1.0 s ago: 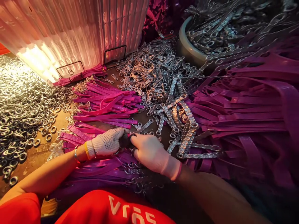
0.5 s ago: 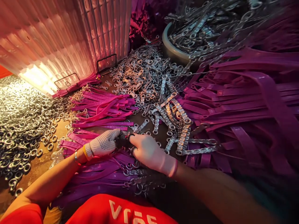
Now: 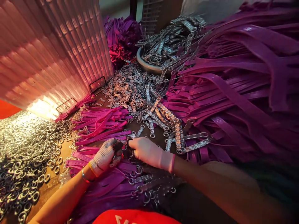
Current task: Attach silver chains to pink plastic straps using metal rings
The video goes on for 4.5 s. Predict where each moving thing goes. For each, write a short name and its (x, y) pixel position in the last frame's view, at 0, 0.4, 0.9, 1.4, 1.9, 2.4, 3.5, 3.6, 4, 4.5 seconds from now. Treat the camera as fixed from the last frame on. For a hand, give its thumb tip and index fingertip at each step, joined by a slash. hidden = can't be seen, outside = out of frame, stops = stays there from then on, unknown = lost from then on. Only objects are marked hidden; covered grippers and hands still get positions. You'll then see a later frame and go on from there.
small scissors with wrapped handles: (128, 144) (138, 131) (126, 142) (129, 144) (126, 149) (153, 113) (134, 147) (131, 148) (134, 142) (129, 150)
silver chain: hidden hidden hidden hidden hidden (152, 127) (127, 147) (124, 146) (129, 141) (123, 151)
left hand: (123, 142)/(121, 151) (122, 144)/(126, 140) (119, 141)/(117, 148) unknown
right hand: (132, 150)/(131, 151) (137, 131)/(134, 131) (131, 146)/(127, 146) (134, 148)/(130, 149) (131, 154)/(130, 150) (151, 119)/(153, 117) (128, 149)/(125, 145) (126, 151)/(120, 148) (126, 144)/(125, 140) (132, 155)/(129, 152)

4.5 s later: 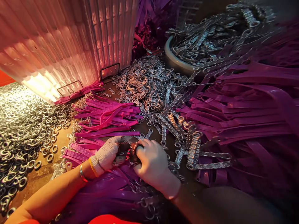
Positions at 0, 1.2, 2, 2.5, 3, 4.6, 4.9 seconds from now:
small scissors with wrapped handles: (134, 152) (134, 143) (132, 142) (133, 144) (162, 116) (141, 132) (139, 136)
left hand: (130, 144)/(129, 147) (131, 138)/(124, 145) (126, 149)/(130, 151) (121, 146)/(126, 147) (125, 130)/(133, 142) (124, 140)/(129, 136) (122, 141)/(131, 134)
right hand: (138, 160)/(134, 155) (141, 150)/(134, 148) (137, 150)/(133, 146) (137, 154)/(135, 151) (166, 119)/(163, 118) (142, 136)/(140, 137) (138, 137)/(135, 139)

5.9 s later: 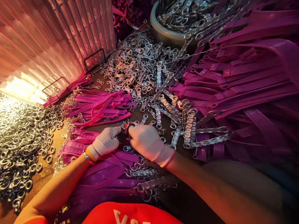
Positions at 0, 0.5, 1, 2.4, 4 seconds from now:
small scissors with wrapped handles: (129, 131) (127, 132) (142, 124) (126, 133) (126, 130)
left hand: (125, 137)/(126, 139) (123, 137)/(125, 141) (107, 136)/(110, 135) (118, 127)/(120, 130) (116, 136)/(122, 139)
right hand: (134, 135)/(130, 134) (133, 136)/(131, 135) (144, 125)/(145, 125) (133, 136)/(130, 135) (132, 136)/(127, 132)

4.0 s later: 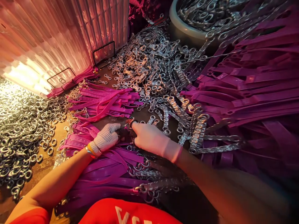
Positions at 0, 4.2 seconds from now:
left hand: (120, 134)/(125, 137) outside

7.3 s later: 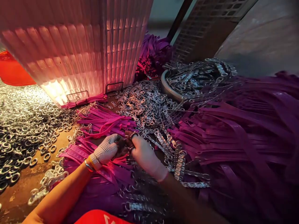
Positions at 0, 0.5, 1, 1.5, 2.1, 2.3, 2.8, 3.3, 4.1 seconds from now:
small scissors with wrapped handles: (131, 142) (126, 148) (121, 146) (127, 148) (121, 155) (125, 155) (124, 159) (138, 166) (130, 161)
left hand: (126, 143)/(125, 145) (122, 141)/(121, 144) (115, 128)/(113, 127) (118, 137)/(117, 140) (118, 152)/(115, 159) (117, 160)/(117, 161) (115, 163)/(119, 167) (86, 144)/(88, 137) (129, 172)/(134, 157)
right hand: (134, 147)/(125, 140) (128, 151)/(126, 152) (123, 150)/(121, 149) (130, 154)/(125, 153) (127, 158)/(126, 162) (132, 159)/(129, 161) (129, 165)/(127, 163) (143, 164)/(141, 163) (130, 163)/(119, 156)

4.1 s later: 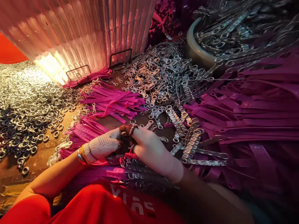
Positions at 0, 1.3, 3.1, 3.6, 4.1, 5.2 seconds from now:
small scissors with wrapped handles: (132, 138) (141, 130) (133, 139) (167, 123) hidden (156, 124)
pink plastic strap: hidden (123, 96) (120, 136) (109, 162) hidden hidden
left hand: (130, 148)/(137, 134) (130, 91)/(127, 89) (110, 138)/(114, 141) (97, 165)/(108, 161) (116, 161)/(120, 163) (132, 117)/(133, 114)
right hand: (132, 140)/(121, 133) (144, 135)/(141, 136) (137, 147)/(135, 145) (174, 116)/(172, 118) unknown

